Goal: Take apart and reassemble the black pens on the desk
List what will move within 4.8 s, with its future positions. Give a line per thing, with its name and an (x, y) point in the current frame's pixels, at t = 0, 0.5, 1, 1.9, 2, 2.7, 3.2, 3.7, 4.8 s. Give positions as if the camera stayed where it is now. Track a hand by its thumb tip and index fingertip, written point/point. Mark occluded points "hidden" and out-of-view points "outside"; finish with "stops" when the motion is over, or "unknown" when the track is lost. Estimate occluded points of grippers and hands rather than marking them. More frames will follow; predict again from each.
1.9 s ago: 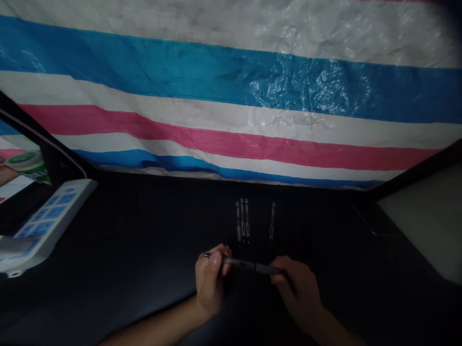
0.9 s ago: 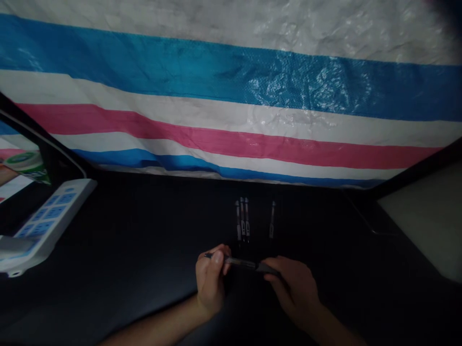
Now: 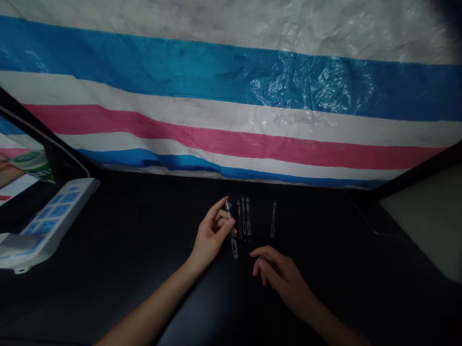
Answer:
black retractable pen: (232, 234) (236, 238) (235, 236) (232, 233) (232, 233) (235, 221) stops
black retractable pen: (273, 221) (273, 221) (273, 221) (273, 221) (273, 221) (273, 221) (273, 221) (273, 221) (284, 244)
left hand: (234, 219)/(228, 199) (237, 222)/(230, 206) (236, 222)/(228, 202) (234, 217)/(227, 200) (234, 216)/(227, 200) (236, 221)/(233, 201) (247, 243)/(251, 217) (263, 277)/(270, 267) (259, 248)/(266, 262)
right hand: (258, 260)/(249, 259) (258, 261)/(249, 262) (257, 262)/(248, 263) (256, 262)/(248, 263) (256, 262)/(248, 263) (257, 260)/(249, 261) (277, 240)/(269, 235) (283, 241)/(266, 233) (308, 237)/(316, 249)

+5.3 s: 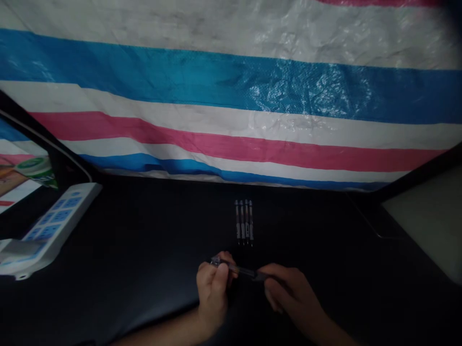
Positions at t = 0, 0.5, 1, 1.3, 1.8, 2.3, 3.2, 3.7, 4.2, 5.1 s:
black retractable pen: (245, 272) (251, 274) (251, 273) (250, 271) (251, 272) (253, 273) (251, 268) (248, 257) (252, 268) (249, 268)
left hand: (222, 260)/(235, 281) (229, 264)/(234, 292) (223, 261)/(232, 288) (221, 260)/(233, 287) (221, 262)/(234, 288) (223, 263)/(237, 291) (220, 258)/(232, 284) (213, 248)/(225, 273) (221, 253)/(232, 280) (221, 255)/(234, 280)
right hand: (262, 278)/(252, 284) (272, 281)/(262, 273) (280, 274)/(276, 292) (279, 273)/(279, 298) (283, 273)/(274, 282) (284, 279)/(285, 278) (275, 273)/(272, 272) (302, 268)/(301, 266) (281, 279)/(280, 272) (269, 278)/(264, 278)

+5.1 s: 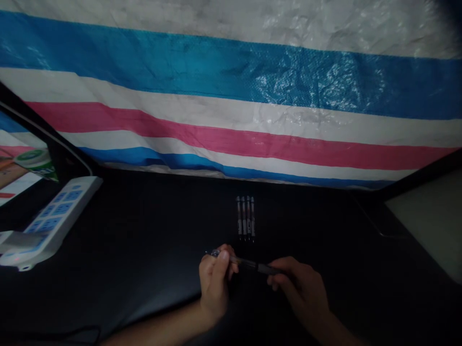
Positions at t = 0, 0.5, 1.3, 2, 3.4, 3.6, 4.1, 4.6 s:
black retractable pen: (251, 264) (250, 263) (251, 268) (250, 246) (237, 238) (236, 236) (234, 233) (230, 225)
left hand: (223, 250)/(236, 275) (221, 247)/(233, 272) (224, 252)/(233, 279) (251, 240)/(252, 217) (241, 223)/(232, 206) (240, 222)/(230, 204) (237, 219)/(227, 202) (232, 211)/(221, 192)
right hand: (271, 274)/(266, 274) (274, 272)/(272, 260) (270, 275)/(272, 301) (259, 260)/(256, 277) (254, 267)/(251, 269) stops

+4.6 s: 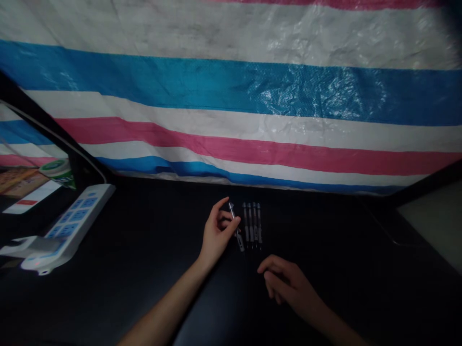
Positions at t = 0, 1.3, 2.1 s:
black retractable pen: (238, 232) (258, 227) (262, 227)
black retractable pen: (260, 226) (260, 226) (279, 228)
left hand: (239, 218)/(228, 199) (243, 244)/(259, 242) (245, 245)/(264, 232)
right hand: (263, 274)/(259, 277) (286, 242)/(279, 233) (288, 240)/(280, 232)

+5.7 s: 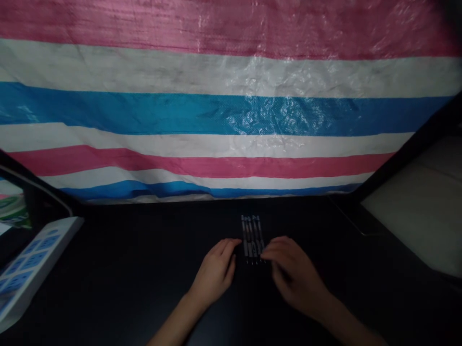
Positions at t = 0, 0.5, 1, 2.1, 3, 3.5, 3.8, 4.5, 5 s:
black retractable pen: (245, 239) (244, 237) (248, 238) (249, 273) (249, 274) (249, 272) (248, 272) (240, 274) (247, 276)
left hand: (233, 256)/(244, 244) (232, 254)/(240, 245) (233, 254)/(237, 240) (239, 248)/(244, 258) (237, 244)/(242, 254) (237, 243)/(241, 254) (235, 242)/(240, 253) (220, 232)/(226, 244) (234, 243)/(239, 256)
right hand: (264, 268)/(253, 257) (241, 268)/(235, 263) (264, 266)/(252, 271) (261, 280)/(249, 303) (259, 283)/(255, 298) (259, 281)/(257, 295) (259, 284)/(256, 294) (263, 336)/(268, 319) (257, 326)/(266, 311)

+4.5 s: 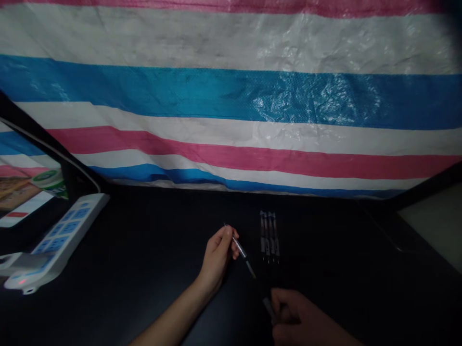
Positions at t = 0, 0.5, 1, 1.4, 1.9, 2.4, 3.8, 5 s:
black retractable pen: (251, 271) (259, 275) (261, 275) (261, 273) (261, 272) (265, 275) (251, 267) (249, 261)
left hand: (234, 226)/(239, 238) (249, 239)/(252, 252) (251, 244)/(255, 256) (250, 243)/(255, 255) (249, 242)/(254, 252) (250, 243)/(255, 254) (256, 246)/(248, 228) (251, 241)/(243, 224)
right hand: (272, 339)/(278, 322) (267, 328)/(276, 314) (271, 285)/(265, 301) (272, 287)/(268, 293) (270, 287)/(271, 302) (270, 289)/(274, 298) (270, 280)/(260, 283) (268, 285)/(260, 288)

